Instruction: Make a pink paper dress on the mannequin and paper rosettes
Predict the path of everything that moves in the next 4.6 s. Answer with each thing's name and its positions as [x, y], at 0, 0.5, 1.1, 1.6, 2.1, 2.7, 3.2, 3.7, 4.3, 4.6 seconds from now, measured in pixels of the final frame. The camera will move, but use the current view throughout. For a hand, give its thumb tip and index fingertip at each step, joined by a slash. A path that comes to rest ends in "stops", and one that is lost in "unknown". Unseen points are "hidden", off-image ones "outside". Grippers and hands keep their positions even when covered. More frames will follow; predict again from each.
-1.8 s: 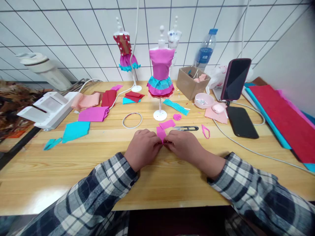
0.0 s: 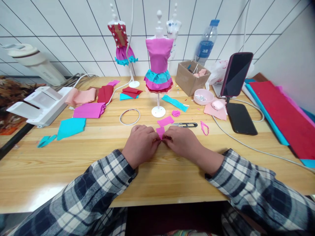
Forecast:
small folded pink paper piece: [160, 132] [160, 134] [161, 134] [162, 135] [162, 136] [162, 136] [163, 138] stops

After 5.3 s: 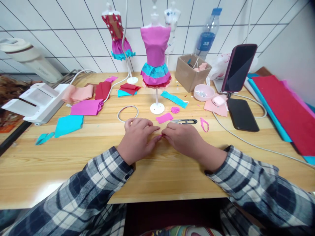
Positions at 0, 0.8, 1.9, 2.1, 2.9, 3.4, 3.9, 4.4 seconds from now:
small folded pink paper piece: [162, 135] [157, 130] [157, 129] [159, 130] [175, 140] [174, 132] [160, 120] [162, 120]
black thread snips: [186, 121] [186, 121] [184, 121] [183, 122] [172, 121] [172, 118] stops
left hand: [160, 136]/[160, 132] [154, 131]/[153, 133] [155, 130]/[153, 135] [156, 132]/[155, 135] [175, 141]/[176, 143] [171, 132]/[172, 136] [160, 123]/[160, 128] [161, 123]/[161, 127]
right hand: [166, 135]/[167, 137] [196, 109]/[193, 108] [198, 116]/[195, 119] [194, 119]/[192, 123] [181, 124]/[179, 126] [184, 109]/[184, 110] [165, 124]/[167, 123] [163, 123]/[164, 124]

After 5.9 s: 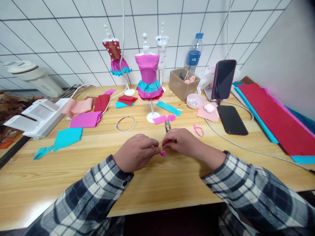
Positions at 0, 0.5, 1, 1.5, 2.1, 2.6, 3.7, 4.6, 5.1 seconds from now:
small folded pink paper piece: [162, 153] [162, 148] [159, 136] [158, 137] [159, 148] [159, 144] [162, 137] [162, 142] [162, 139]
left hand: [153, 151]/[161, 152] [158, 149]/[157, 152] [155, 138]/[154, 142] [156, 138]/[156, 139] [155, 148]/[157, 153] [156, 147]/[153, 151] [160, 139]/[161, 143] [159, 141]/[161, 146] [159, 141]/[159, 139]
right hand: [165, 145]/[162, 147] [166, 145]/[167, 148] [162, 141]/[162, 143] [160, 138]/[160, 139] [163, 147]/[164, 150] [163, 146]/[166, 149] [160, 142]/[159, 138] [165, 141]/[163, 141] [165, 141]/[164, 140]

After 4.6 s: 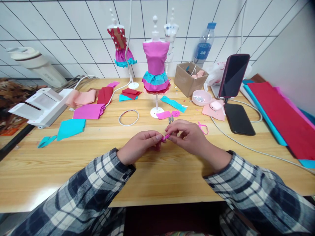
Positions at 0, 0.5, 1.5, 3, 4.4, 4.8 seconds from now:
small folded pink paper piece: [165, 138] [165, 134] [164, 137] [156, 130] stops
black thread snips: [171, 121] [171, 121] [171, 121] [189, 123] [164, 133] [164, 133]
left hand: [163, 136]/[164, 142] [163, 136]/[162, 134] [164, 138]/[163, 140] [156, 132]/[154, 135] [159, 132]/[160, 134] [158, 132]/[158, 133]
right hand: [169, 137]/[167, 136] [168, 136]/[168, 135] [165, 140]/[163, 136] [186, 131]/[184, 131] [166, 137]/[166, 144] [166, 138]/[164, 143]

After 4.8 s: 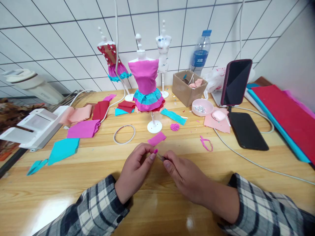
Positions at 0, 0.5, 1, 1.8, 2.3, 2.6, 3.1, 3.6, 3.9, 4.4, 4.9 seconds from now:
small folded pink paper piece: [155, 151] [160, 156] [161, 157] [156, 154] [162, 163] [161, 163] [158, 165] [159, 156] [164, 161] [163, 162] [157, 155]
black thread snips: [161, 157] [164, 158] [164, 158] [172, 146] [174, 159] [176, 162] [180, 158] [173, 174] [175, 158] [178, 156] [165, 156]
left hand: [155, 154]/[155, 155] [159, 158]/[159, 160] [160, 158]/[159, 161] [156, 155]/[156, 157] [161, 166]/[163, 165] [162, 165]/[163, 161] [159, 163]/[158, 167] [162, 161]/[161, 160] [166, 168]/[166, 170] [165, 168]/[164, 155] [158, 156]/[157, 159]
right hand: [164, 162]/[163, 167] [164, 161]/[164, 167] [165, 161]/[166, 169] [171, 151]/[169, 153] [166, 164]/[168, 167] [170, 163]/[175, 167] [175, 157]/[178, 161] [168, 172]/[163, 170] [164, 166]/[163, 161] [166, 162]/[170, 163] [168, 157]/[173, 169]

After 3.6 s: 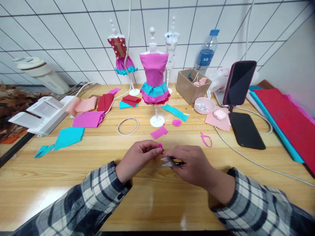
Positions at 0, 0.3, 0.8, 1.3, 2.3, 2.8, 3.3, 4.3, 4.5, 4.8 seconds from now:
small folded pink paper piece: [160, 147] [165, 152] [164, 153] [159, 145] [163, 149] [163, 148] [161, 148] [167, 159] [169, 156] [169, 151]
black thread snips: [174, 163] [176, 149] [179, 147] [167, 146] [166, 149] [166, 148] [169, 145] [175, 141] stops
left hand: [164, 151]/[163, 151] [167, 158]/[167, 160] [166, 158]/[166, 146] [160, 146]/[159, 149] [163, 150]/[163, 152] [162, 148]/[163, 148] [164, 149]/[162, 137] [166, 161]/[167, 159] [165, 158]/[165, 159] [163, 157]/[166, 156]
right hand: [169, 161]/[164, 159] [165, 156]/[164, 152] [167, 152]/[171, 154] [170, 148]/[173, 159] [166, 152]/[168, 160] [167, 148]/[172, 160] [171, 145]/[167, 140] [169, 155]/[169, 157] [169, 155]/[169, 156] [171, 152]/[171, 155]

